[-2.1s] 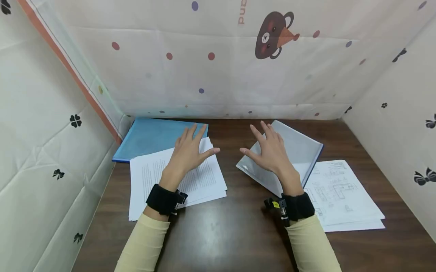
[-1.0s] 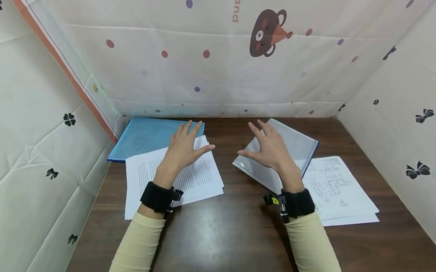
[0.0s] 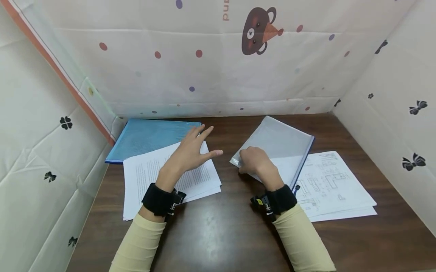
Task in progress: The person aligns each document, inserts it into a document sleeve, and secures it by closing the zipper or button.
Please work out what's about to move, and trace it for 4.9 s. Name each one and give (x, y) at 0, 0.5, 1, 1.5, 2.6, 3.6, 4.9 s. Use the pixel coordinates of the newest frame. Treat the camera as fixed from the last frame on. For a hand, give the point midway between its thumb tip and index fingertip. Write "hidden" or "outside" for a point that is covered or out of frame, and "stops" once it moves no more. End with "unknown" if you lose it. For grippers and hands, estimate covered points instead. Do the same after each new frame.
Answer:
clear document sleeve with blue zipper: (276, 151) (272, 154) (262, 152) (238, 140) (233, 132) (242, 142) (242, 143)
left hand: (217, 139) (229, 150) (230, 155) (212, 145) (201, 139) (227, 147) (220, 152)
right hand: (244, 167) (242, 156) (236, 159) (237, 143) (260, 136) (226, 154) (222, 152)

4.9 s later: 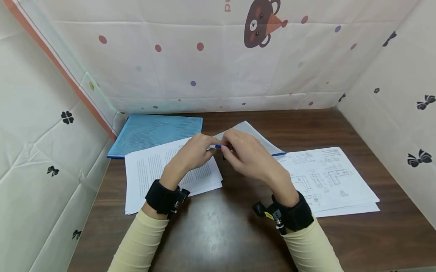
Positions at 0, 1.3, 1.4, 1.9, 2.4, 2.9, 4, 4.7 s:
clear document sleeve with blue zipper: (244, 139) (243, 140) (242, 140) (238, 138) (237, 138) (238, 138) (238, 136) (238, 131)
left hand: (221, 148) (224, 147) (224, 147) (223, 146) (222, 145) (224, 144) (217, 133) (215, 126)
right hand: (223, 148) (233, 151) (233, 150) (235, 148) (241, 146) (248, 143) (259, 136) (267, 129)

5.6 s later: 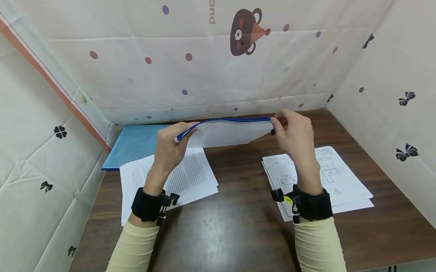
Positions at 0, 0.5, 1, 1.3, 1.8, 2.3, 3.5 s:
clear document sleeve with blue zipper: (226, 132) (224, 126) (224, 125) (228, 124) (240, 128) (244, 121) (240, 123)
left hand: (197, 126) (185, 118) (181, 117) (184, 119) (197, 126) (204, 127) (232, 143)
right hand: (275, 119) (289, 116) (288, 113) (275, 117) (249, 128) (251, 126) (242, 127)

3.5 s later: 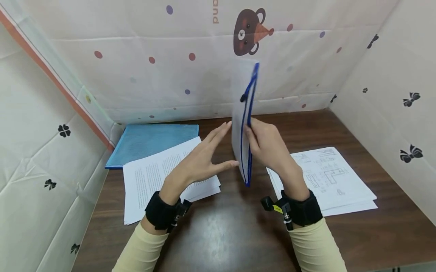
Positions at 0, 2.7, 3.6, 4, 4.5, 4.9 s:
clear document sleeve with blue zipper: (243, 123) (222, 162) (215, 156) (213, 152) (212, 158) (205, 165)
left hand: (235, 143) (241, 151) (218, 140) (216, 135) (221, 143) (231, 159)
right hand: (245, 127) (229, 161) (217, 165) (220, 163) (218, 166) (225, 182)

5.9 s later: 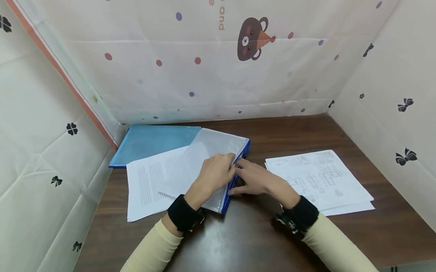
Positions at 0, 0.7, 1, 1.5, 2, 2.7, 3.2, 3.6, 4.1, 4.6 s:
stack of technical drawing sheets: (318, 181) (318, 181) (318, 181) (318, 181) (317, 182) (310, 173) (303, 171) (298, 174) (298, 175) (297, 170)
left hand: (235, 163) (234, 157) (233, 155) (234, 155) (234, 156) (234, 155) (232, 154) (231, 153) stops
right hand: (230, 182) (284, 192) (310, 197) (320, 202) (321, 206) (324, 185) (308, 176) (291, 198) (291, 199) (297, 189)

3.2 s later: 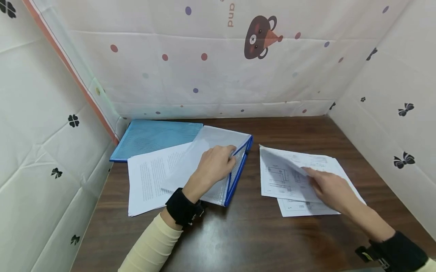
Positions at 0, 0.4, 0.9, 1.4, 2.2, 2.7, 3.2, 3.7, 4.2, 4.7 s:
stack of technical drawing sheets: (305, 171) (299, 174) (299, 174) (298, 170) (302, 172) (308, 149) (314, 154) (282, 182) (273, 181) (278, 179)
left hand: (237, 152) (236, 151) (236, 151) (233, 151) (232, 151) (231, 151) (230, 151) (230, 151) (232, 153) (230, 158)
right hand: (309, 176) (292, 197) (292, 198) (298, 188) (312, 179) (334, 158) (335, 162) (305, 180) (296, 180) (301, 177)

